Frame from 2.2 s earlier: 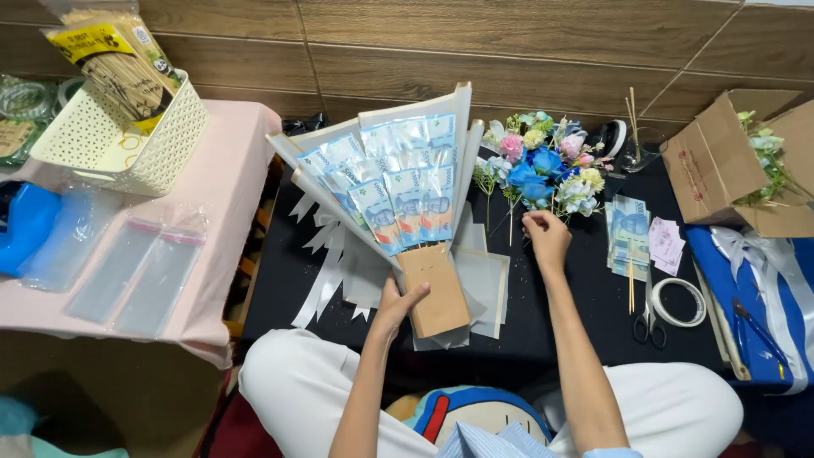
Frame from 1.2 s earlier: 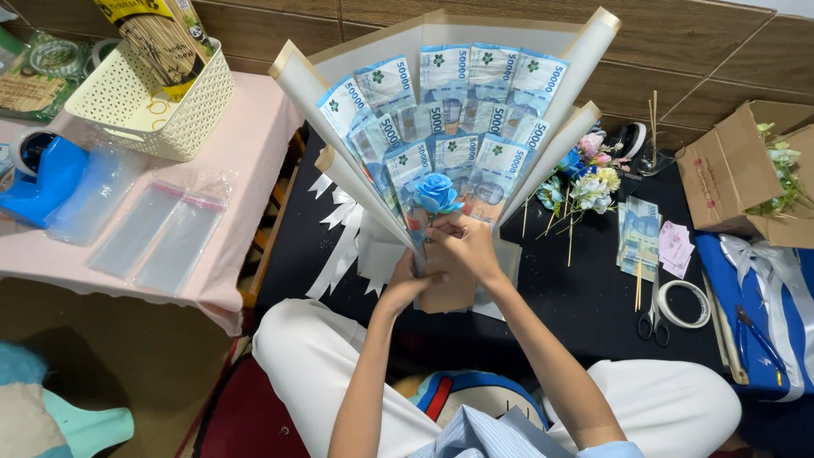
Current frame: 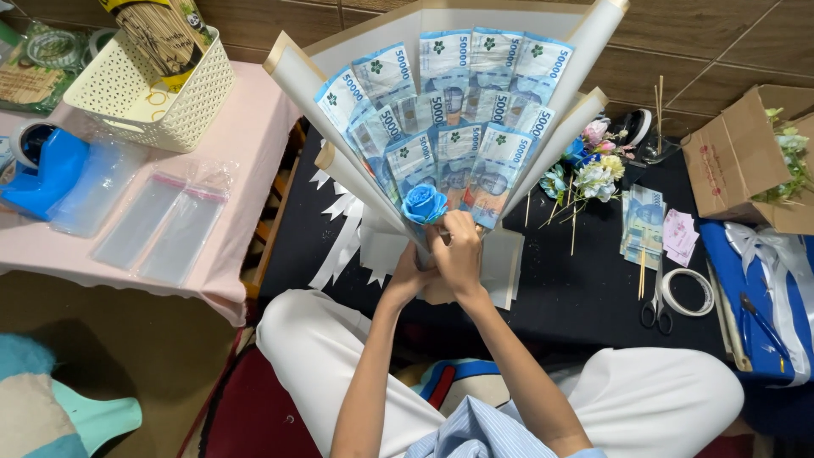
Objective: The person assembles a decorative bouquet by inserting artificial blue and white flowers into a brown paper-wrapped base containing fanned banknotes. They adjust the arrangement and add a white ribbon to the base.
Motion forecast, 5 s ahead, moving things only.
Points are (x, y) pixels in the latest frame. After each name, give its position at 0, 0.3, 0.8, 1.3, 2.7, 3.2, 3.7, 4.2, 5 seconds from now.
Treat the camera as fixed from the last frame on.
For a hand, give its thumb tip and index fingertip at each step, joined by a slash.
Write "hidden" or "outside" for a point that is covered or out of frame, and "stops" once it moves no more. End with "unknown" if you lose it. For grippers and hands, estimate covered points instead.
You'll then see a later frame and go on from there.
blue artificial rose: (576, 144) (576, 144) (576, 144) (576, 144) (497, 105) (488, 120) (476, 140) (488, 154) (477, 174)
left hand: (458, 268)/(432, 224) (458, 268)/(433, 225) (452, 270)/(432, 226) (465, 252)/(421, 226) (464, 255)/(424, 228) (464, 255)/(426, 225) (463, 258)/(427, 228) (467, 263)/(431, 228) (462, 258)/(426, 226)
right hand: (427, 224)/(434, 232) (430, 232)/(437, 239) (429, 230)/(438, 235) (546, 219)/(541, 217) (473, 179)/(477, 178) (471, 193)/(476, 193) (470, 208)/(473, 213) (474, 203)/(479, 202) (471, 199)/(471, 207)

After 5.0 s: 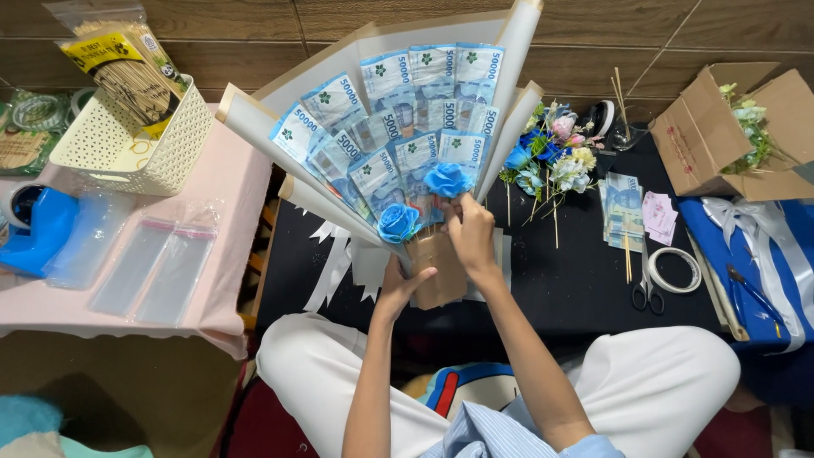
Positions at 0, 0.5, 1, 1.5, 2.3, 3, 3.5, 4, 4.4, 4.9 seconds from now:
banknote bouquet with brown paper base: (402, 146) (401, 144) (406, 147) (402, 144) (396, 139) (391, 139) (384, 140) stops
blue artificial rose: (448, 179) (446, 182) (447, 193) (441, 199) (442, 199) (437, 194) (441, 194) (435, 197) stops
right hand: (446, 204)/(448, 212) (446, 207)/(446, 213) (450, 216)/(451, 219) (449, 216)/(450, 221) (442, 215)/(444, 222) (443, 218)/(446, 219) (447, 216)/(448, 223) (440, 218)/(444, 224) (437, 219)/(445, 224) (449, 219)/(452, 220)

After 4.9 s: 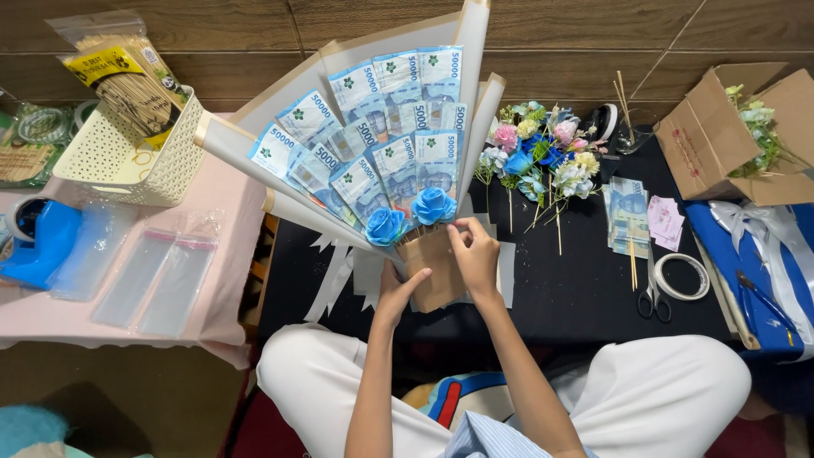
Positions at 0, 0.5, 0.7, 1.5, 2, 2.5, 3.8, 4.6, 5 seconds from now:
blue artificial rose: (434, 206) (434, 209) (435, 205) (483, 136) (475, 132) (468, 141) (451, 192) (448, 202) (449, 203)
left hand: (442, 259)/(399, 244) (442, 262)/(400, 245) (440, 264)/(399, 246) (438, 271)/(406, 248) (440, 274)/(407, 248) (438, 275)/(405, 248) stops
right hand: (450, 228)/(452, 228) (442, 228)/(446, 233) (441, 225)/(447, 233) (470, 165)/(471, 166) (472, 160)/(470, 165) (466, 168)/(465, 174) (450, 213)/(449, 220) (447, 224)/(444, 227) (451, 226)/(450, 229)

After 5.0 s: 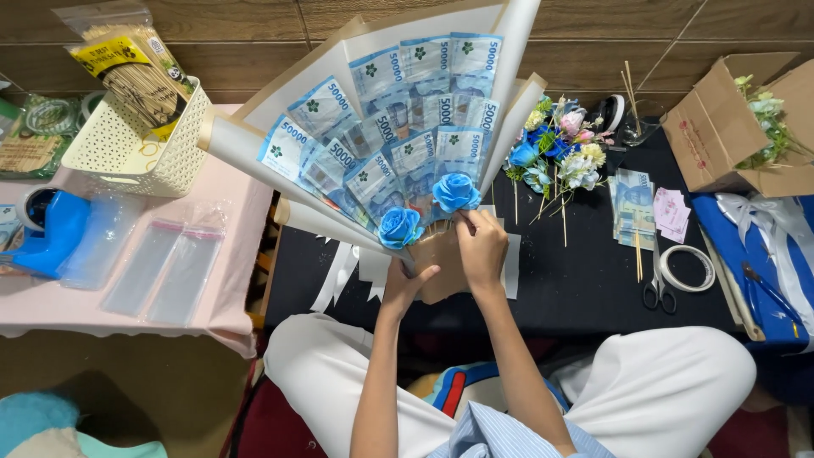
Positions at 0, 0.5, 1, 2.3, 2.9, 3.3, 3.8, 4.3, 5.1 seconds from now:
blue artificial rose: (523, 154) (523, 154) (523, 154) (523, 154) (523, 154) (547, 180) (444, 168) (414, 170) (412, 178)
left hand: (439, 266)/(409, 250) (440, 266)/(412, 251) (442, 260)/(411, 245) (448, 249)/(407, 234) (447, 243)/(403, 230) (441, 247)/(397, 232) (442, 252)/(397, 232) (440, 259)/(406, 234) (439, 254)/(404, 231)
right hand: (457, 216)/(457, 220) (457, 217)/(454, 225) (454, 224)/(452, 234) (517, 206)/(510, 203) (558, 184)/(557, 183) (503, 222)/(508, 218) (425, 207)/(432, 203) (417, 212)/(419, 210) (421, 223)/(426, 224)

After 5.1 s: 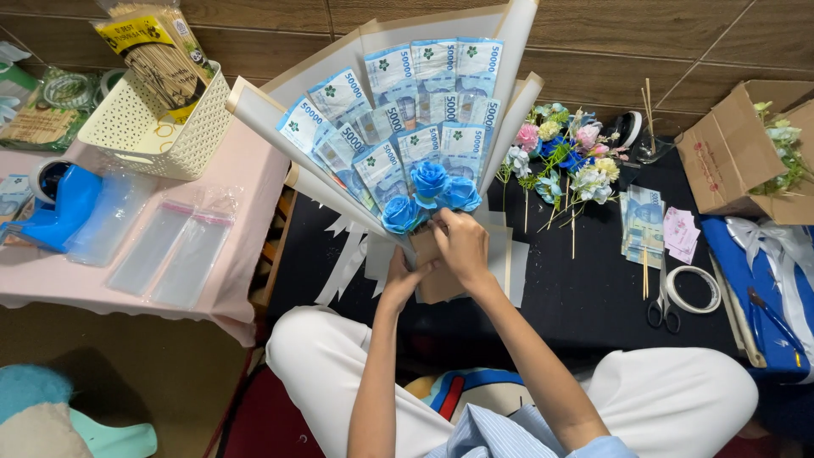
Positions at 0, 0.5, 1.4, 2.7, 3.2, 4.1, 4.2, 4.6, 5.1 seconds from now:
blue artificial rose: (429, 178) (436, 180) (441, 194) (432, 200) (435, 198) stops
right hand: (432, 224)/(437, 225) (435, 210)/(441, 217) (441, 221)/(441, 226) (433, 224)/(440, 224) (435, 224)/(439, 225) (441, 222)/(449, 180) (444, 223)/(456, 181) (445, 223)/(447, 222) (437, 223)/(445, 229)

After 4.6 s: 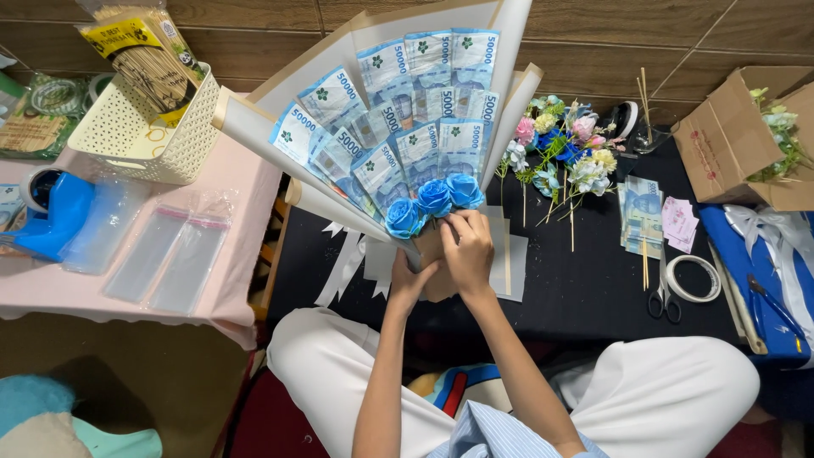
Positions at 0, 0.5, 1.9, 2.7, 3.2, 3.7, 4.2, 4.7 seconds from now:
banknote bouquet with brown paper base: (403, 135) (402, 136) (409, 142) (404, 137) (415, 150) (415, 148) (413, 146) (407, 143)
pale blue-white hydrangea sprig: (514, 155) (514, 155) (514, 155) (525, 121) (583, 176) (506, 188) (465, 165) (453, 175)
left hand: (452, 253)/(410, 229) (446, 256)/(410, 229) (450, 250)/(414, 236) (450, 248)/(413, 236) (457, 259)/(419, 239) stops
right hand: (443, 221)/(444, 220) (435, 222)/(442, 227) (526, 205)/(522, 203) (531, 174)/(528, 175) (519, 218)/(514, 212) (466, 230)/(465, 226) (457, 211)/(458, 211) (450, 221)/(452, 219)

